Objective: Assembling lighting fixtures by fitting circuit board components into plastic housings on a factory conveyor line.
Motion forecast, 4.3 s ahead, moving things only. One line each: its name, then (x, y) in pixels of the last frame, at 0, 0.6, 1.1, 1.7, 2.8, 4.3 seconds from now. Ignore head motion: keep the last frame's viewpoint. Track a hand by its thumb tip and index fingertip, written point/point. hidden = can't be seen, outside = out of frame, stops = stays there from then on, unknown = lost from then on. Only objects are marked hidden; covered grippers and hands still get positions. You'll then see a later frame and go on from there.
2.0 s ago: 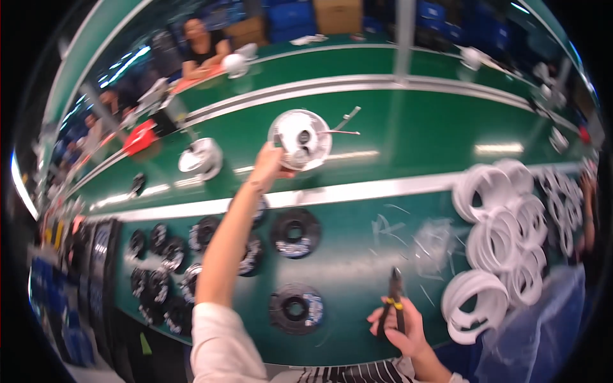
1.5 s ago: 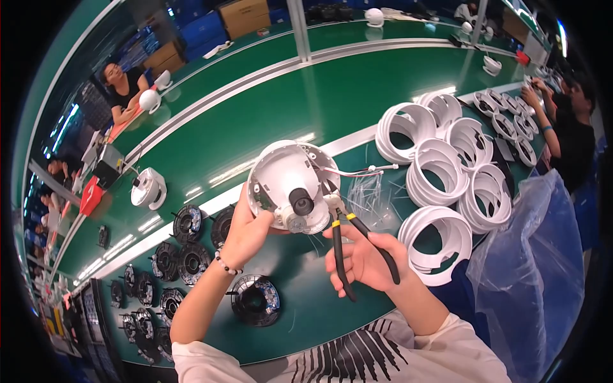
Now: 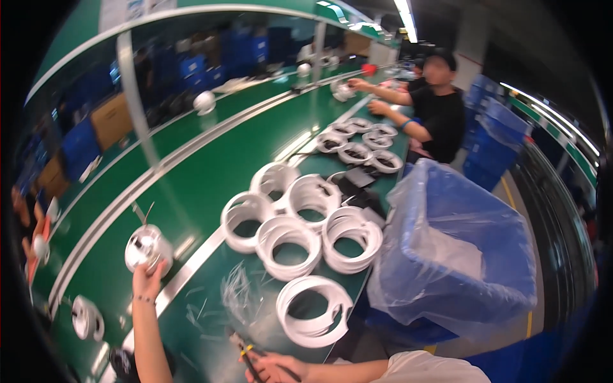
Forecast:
white dome housing with lens and wires: (148, 251) (169, 247) stops
white dome housing with lens and wires: (87, 318) (87, 318) (100, 303) (97, 291) (197, 312) (194, 333)
black and yellow cutting pliers: (249, 354) (236, 372) (256, 362) (248, 363) (234, 346) (236, 350)
left hand: (147, 263)/(153, 256) (74, 294)/(79, 281) (82, 304)/(88, 310) (103, 296)/(100, 286) (185, 363)/(148, 319) (185, 374)/(152, 330)
right hand: (260, 361)/(242, 364) (253, 380)/(234, 376) (268, 370)/(245, 368) (261, 372)/(241, 368) (254, 347)/(223, 362) (250, 352)/(224, 362)

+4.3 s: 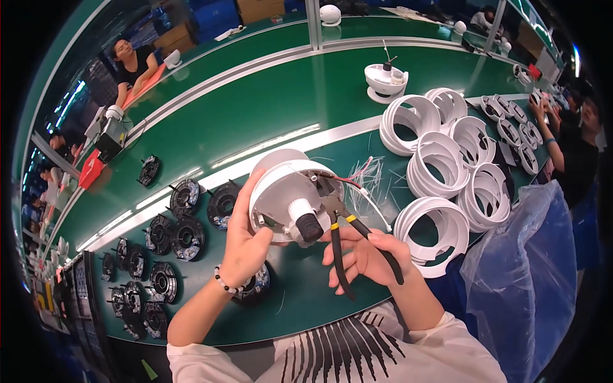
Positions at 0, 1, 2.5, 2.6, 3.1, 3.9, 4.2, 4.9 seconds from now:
white dome housing with lens and wires: (295, 197) (292, 200) (358, 81) stops
black and yellow cutting pliers: (347, 230) (341, 226) (307, 244) (319, 250) stops
black disc with circuit board: (148, 170) (148, 170) (148, 170) (148, 170) (148, 170) (148, 170) (220, 128) (194, 197)
white plastic ring shell: (433, 236) (433, 236) (433, 236) (433, 236) (433, 236) (428, 237) (427, 228) (333, 235)
left hand: (266, 232)/(262, 168) (262, 235)/(262, 172) (407, 356)/(403, 339) (378, 367)/(393, 348) (378, 378)/(414, 357) (181, 129)/(181, 123) (201, 135)/(189, 130) (192, 198)/(196, 186)
right hand: (370, 236)/(323, 238) (368, 232)/(328, 237) (330, 270)/(329, 237) (329, 272)/(326, 243) (332, 293)/(349, 260) (453, 217)/(460, 201) (458, 209)/(457, 200) (313, 294)/(325, 280)

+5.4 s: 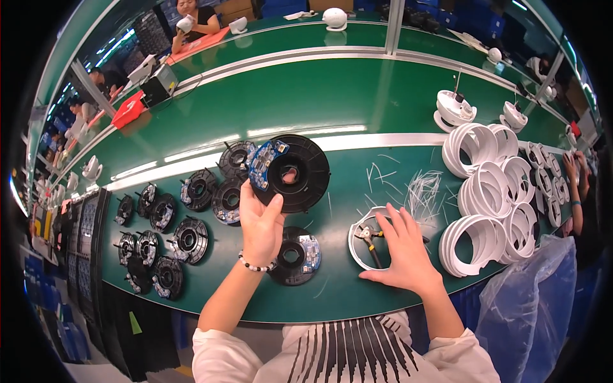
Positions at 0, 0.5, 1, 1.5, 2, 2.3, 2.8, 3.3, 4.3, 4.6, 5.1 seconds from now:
black disc with circuit board: (289, 174) (318, 163) (332, 171) (330, 142) (343, 175) (341, 176) (338, 171) (338, 188) (360, 182) (367, 122) (369, 107)
white plastic ring shell: (377, 239) (398, 199) (356, 175) (360, 176) (346, 187) (346, 189) (365, 174) (354, 184) (358, 182) (365, 122) (369, 108)
left hand: (281, 195)/(265, 170) (321, 193)/(280, 157) (312, 161)/(324, 143) (303, 178)/(317, 137) (319, 166)/(335, 164) (317, 162)/(337, 166) (330, 185)/(337, 160) (305, 165)/(340, 170) (308, 181)/(341, 160) (322, 106)/(333, 108) (321, 95)/(307, 95)
right hand: (367, 276)/(383, 212) (401, 223)/(404, 175) (345, 222)/(382, 143) (348, 213)/(385, 152) (337, 237)/(371, 153) (342, 243)/(366, 154) (350, 213)/(391, 152) (336, 236)/(378, 158) (316, 234)/(381, 164) (437, 244)/(459, 223) (478, 221)/(480, 215)

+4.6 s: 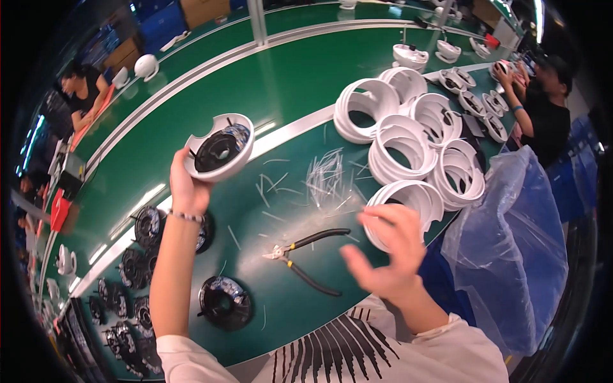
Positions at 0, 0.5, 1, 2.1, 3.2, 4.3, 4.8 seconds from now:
black disc with circuit board: (219, 150) (314, 87) stops
white plastic ring shell: (220, 149) (314, 87) stops
black disc with circuit board: (199, 231) (199, 231) (199, 225) (201, 237) (181, 253) (216, 147) (216, 137)
white plastic ring shell: (406, 213) (401, 220) (297, 248) (219, 227) (183, 256) (216, 148) (216, 138)
left hand: (187, 145)/(203, 138) (196, 125)/(186, 130) (190, 218)/(181, 201) (174, 238)/(207, 190) (174, 218)/(204, 185) (189, 139)/(205, 136) (191, 159)/(191, 149)
right hand: (351, 246)/(364, 219) (402, 191)/(403, 182) (316, 292)/(295, 278) (230, 262)/(250, 170) (221, 286)/(207, 198) (361, 236)/(375, 204) (412, 206)/(404, 195)

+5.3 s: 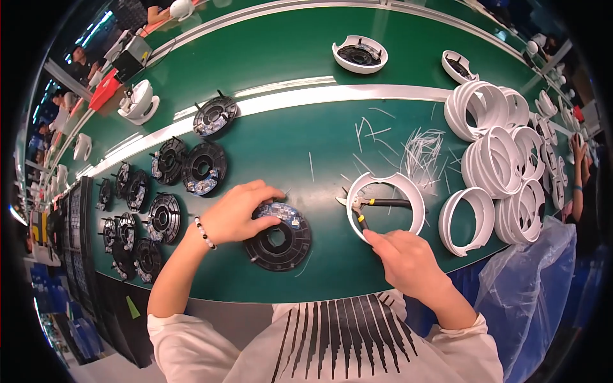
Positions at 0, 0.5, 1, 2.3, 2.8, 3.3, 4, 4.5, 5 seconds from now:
black disc with circuit board: (278, 237) (291, 216) (310, 208) (340, 180) (339, 174) (331, 175) (353, 188) (331, 171) (323, 170)
white plastic ring shell: (385, 208) (381, 207) (367, 190) (353, 188) (352, 179) (329, 177) (359, 185) (331, 173) (321, 173)
left hand: (274, 220)/(282, 192) (285, 209)/(270, 163) (290, 196)/(287, 182) (309, 143)/(351, 142) (299, 144)/(341, 137) (252, 133)/(348, 128) (346, 161)/(373, 157) (259, 134)/(336, 133) (269, 155)/(326, 138)
right hand: (386, 253)/(370, 232) (367, 245)/(390, 175) (348, 232)/(407, 143) (327, 234)/(396, 141) (335, 237)/(395, 125) (314, 231)/(370, 123) (338, 224)/(389, 138) (320, 229)/(371, 113) (303, 218)/(363, 121)

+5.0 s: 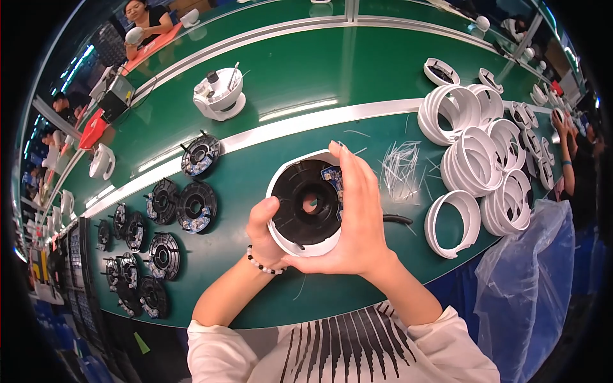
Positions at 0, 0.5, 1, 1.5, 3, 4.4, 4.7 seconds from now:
black and yellow cutting pliers: (396, 219) (396, 219) (396, 219) (396, 219) (396, 219) (366, 43) (374, 48)
black disc with circuit board: (309, 203) (338, 209) (356, 229) (356, 223) (313, 202) (266, 209) hidden
white plastic ring shell: (308, 204) (333, 216) (365, 248) (360, 242) (312, 206) (266, 213) hidden
left hand: (257, 192)/(310, 169) (325, 273)/(326, 163) (335, 282)/(347, 236) (326, 268)/(342, 224) (269, 212)/(284, 175) (234, 220)/(248, 192) unknown
right hand: (297, 248)/(343, 150) (398, 166)/(349, 154) (412, 171)/(371, 199) (404, 199)/(380, 205) (365, 178)/(367, 153) (379, 34)/(376, 31) (387, 40)/(380, 37)

